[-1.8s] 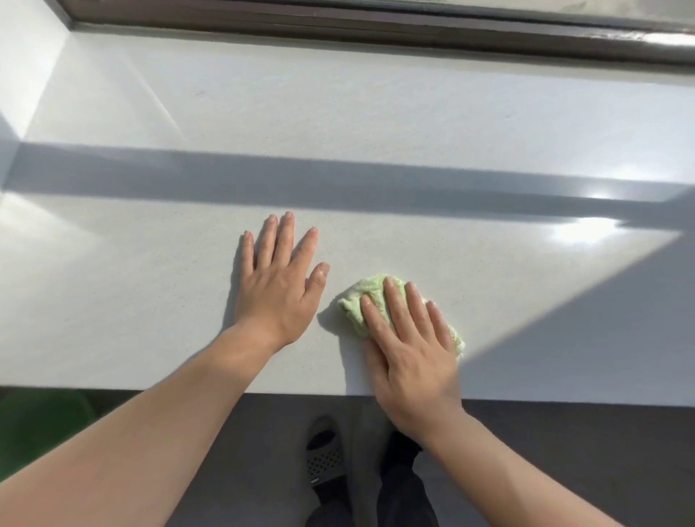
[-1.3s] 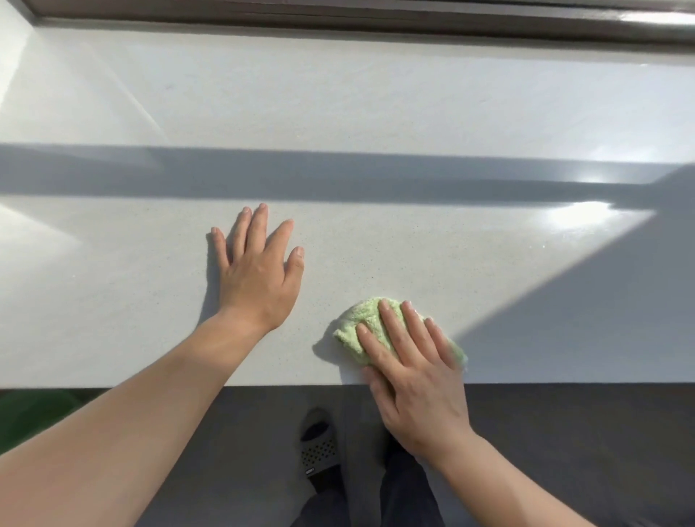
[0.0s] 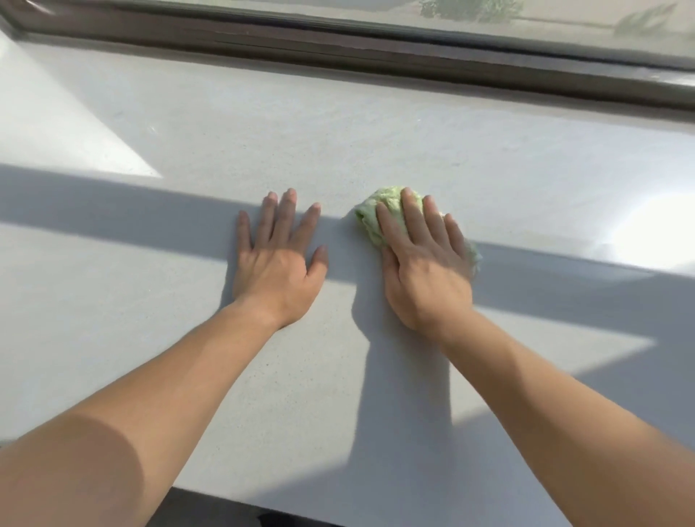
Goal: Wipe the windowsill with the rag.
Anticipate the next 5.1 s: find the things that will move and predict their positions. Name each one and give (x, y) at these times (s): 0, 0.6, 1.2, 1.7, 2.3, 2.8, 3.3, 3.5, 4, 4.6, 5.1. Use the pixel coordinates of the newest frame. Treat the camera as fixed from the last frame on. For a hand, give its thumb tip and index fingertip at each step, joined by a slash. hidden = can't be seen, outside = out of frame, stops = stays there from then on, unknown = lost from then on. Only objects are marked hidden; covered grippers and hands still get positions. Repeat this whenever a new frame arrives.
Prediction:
light green rag: (408, 225) (477, 127) (521, 122) (472, 172) (541, 190) (569, 213) (560, 267) (473, 358) (464, 459) (641, 408) (652, 285)
left hand: (320, 245)/(312, 200) (371, 175)/(359, 132) (375, 172)/(362, 131) (374, 175)/(361, 133) (441, 271)/(416, 228) (441, 271)/(423, 222) (407, 328)/(402, 290) (401, 341)/(395, 294) (408, 348)/(398, 298) (481, 334)/(464, 285) (508, 306)/(482, 256)
right hand: (392, 248)/(386, 207) (462, 140)/(459, 109) (499, 130)/(513, 98) (454, 186)/(451, 154) (525, 206)/(515, 172) (547, 231)/(540, 195) (534, 279)/(543, 237) (450, 378)/(444, 337) (446, 494)/(427, 443) (610, 425)/(612, 372) (624, 294)/(633, 248)

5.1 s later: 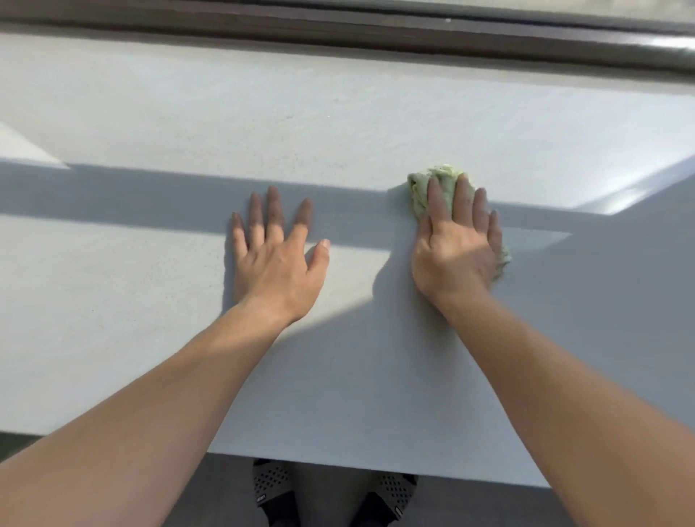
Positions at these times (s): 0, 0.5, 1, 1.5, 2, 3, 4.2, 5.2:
light green rag: (451, 211) (434, 167) (425, 108) (435, 90) (509, 104) (552, 168) (532, 363) (605, 299)
left hand: (321, 239)/(301, 196) (321, 240)/(300, 199) (365, 168)/(353, 126) (364, 171)/(353, 132) (366, 175)/(355, 133) (418, 231)/(403, 188) (412, 348)/(402, 297) (492, 269)/(472, 225)
right hand: (429, 221)/(435, 179) (415, 180)/(416, 144) (406, 118)/(410, 83) (422, 104)/(417, 76) (495, 117)/(493, 88) (531, 176)/(533, 142) (512, 388)/(501, 340) (582, 316)/(581, 270)

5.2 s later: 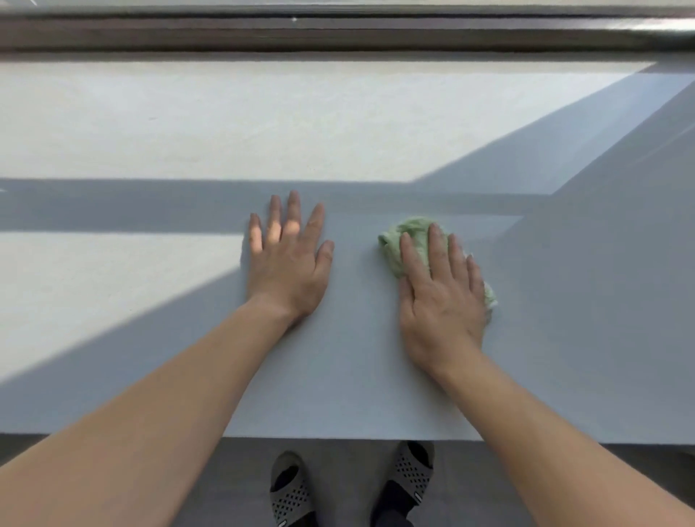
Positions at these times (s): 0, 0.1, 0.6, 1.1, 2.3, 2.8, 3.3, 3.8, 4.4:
light green rag: (430, 261) (405, 275) (412, 188) (438, 97) (491, 81) (498, 111) (509, 152) (498, 243) (487, 390)
left hand: (328, 242)/(316, 204) (326, 240)/(316, 202) (328, 241)/(317, 205) (333, 163)/(323, 128) (336, 152)/(325, 115) (363, 187)/(349, 163) (386, 248)/(365, 210) (390, 250)/(370, 207) (415, 323)/(403, 282)
right hand: (411, 278)/(410, 236) (391, 306)/(374, 262) (405, 208)/(388, 174) (425, 110)/(421, 81) (480, 96)/(477, 68) (486, 123)/(486, 94) (492, 165)/(488, 131) (480, 264)/(474, 220) (477, 427)/(452, 382)

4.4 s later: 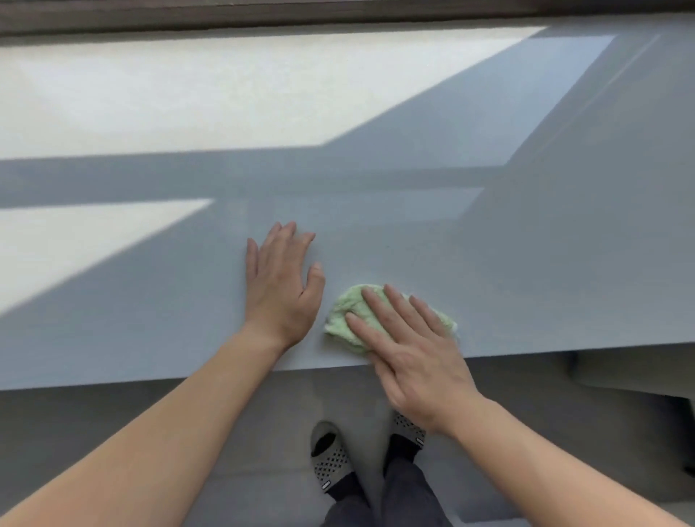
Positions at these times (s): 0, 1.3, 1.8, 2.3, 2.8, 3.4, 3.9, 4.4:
light green rag: (384, 319) (470, 193) (474, 132) (473, 55) (453, 45) (475, 53) (487, 85) (524, 86)
left hand: (314, 264)/(308, 232) (395, 221)/(376, 181) (397, 167)/(375, 144) (396, 120)/(375, 93) (396, 127)/(375, 100) (399, 122)/(380, 98) (439, 171)/(419, 142) (439, 171)/(418, 142)
right hand: (376, 352)/(354, 315) (465, 219)/(445, 187) (469, 154)/(451, 124) (462, 66)/(459, 39) (435, 56)/(437, 29) (470, 71)/(459, 45) (485, 103)/(467, 79) (516, 104)/(503, 77)

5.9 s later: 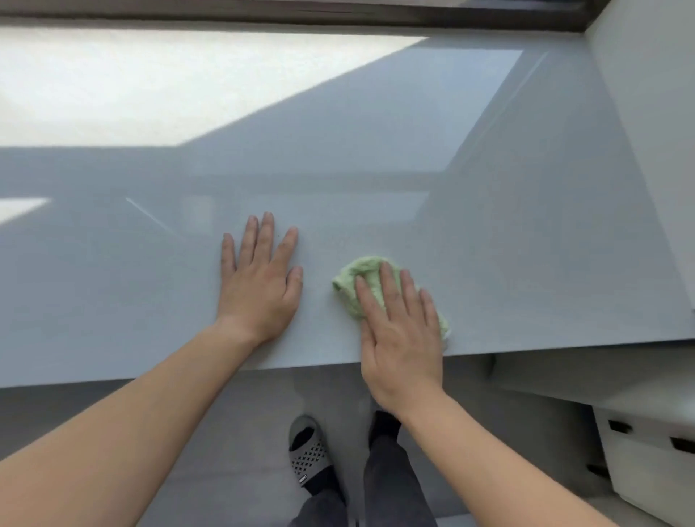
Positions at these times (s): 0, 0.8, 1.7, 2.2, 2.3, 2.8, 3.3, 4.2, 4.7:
light green rag: (386, 298) (477, 206) (463, 89) (408, 64) (406, 62) (469, 58) (500, 64) (508, 142) (553, 206)
left hand: (295, 268)/(288, 226) (358, 212)/(344, 173) (375, 136)/(360, 106) (380, 126)/(366, 100) (393, 120)/(379, 91) (416, 120)/(400, 92) (415, 123)/(400, 91) (428, 186)/(417, 161) (433, 213)/(419, 176)
right hand: (371, 321)/(365, 276) (458, 215)/(467, 180) (449, 98)/(450, 66) (398, 75)/(388, 47) (399, 78)/(382, 54) (461, 78)/(451, 51) (492, 77)/(482, 58) (500, 161)/(491, 132) (540, 222)/(539, 188)

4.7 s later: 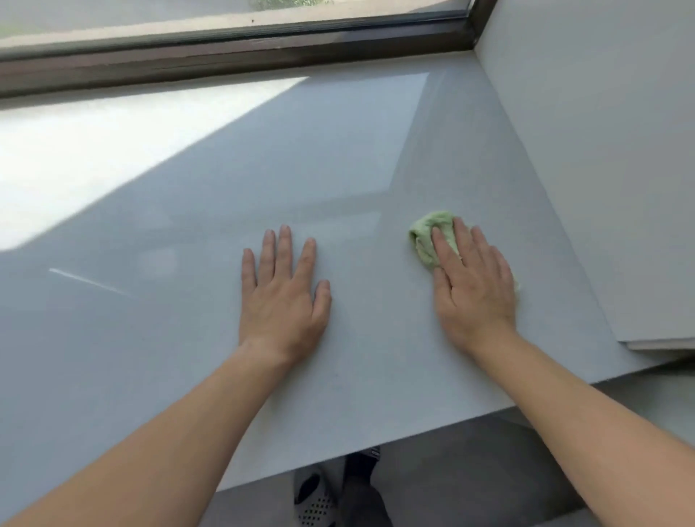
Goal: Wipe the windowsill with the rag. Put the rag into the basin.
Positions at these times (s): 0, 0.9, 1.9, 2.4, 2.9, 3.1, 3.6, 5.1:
light green rag: (454, 250) (532, 268) (408, 102) (467, 78) (505, 154) (490, 126) (572, 307) outside
left hand: (321, 281)/(305, 237) (377, 298)/(364, 272) (385, 147)/(371, 114) (385, 147)/(370, 114) (410, 218)/(399, 191) (431, 271)/(420, 244) (420, 339)/(407, 294) outside
right hand: (442, 270)/(439, 230) (516, 280)/(521, 239) (400, 118)/(384, 92) (456, 91)/(465, 59) (487, 161)/(498, 136) (475, 137)/(484, 110) (555, 321)/(564, 284) outside

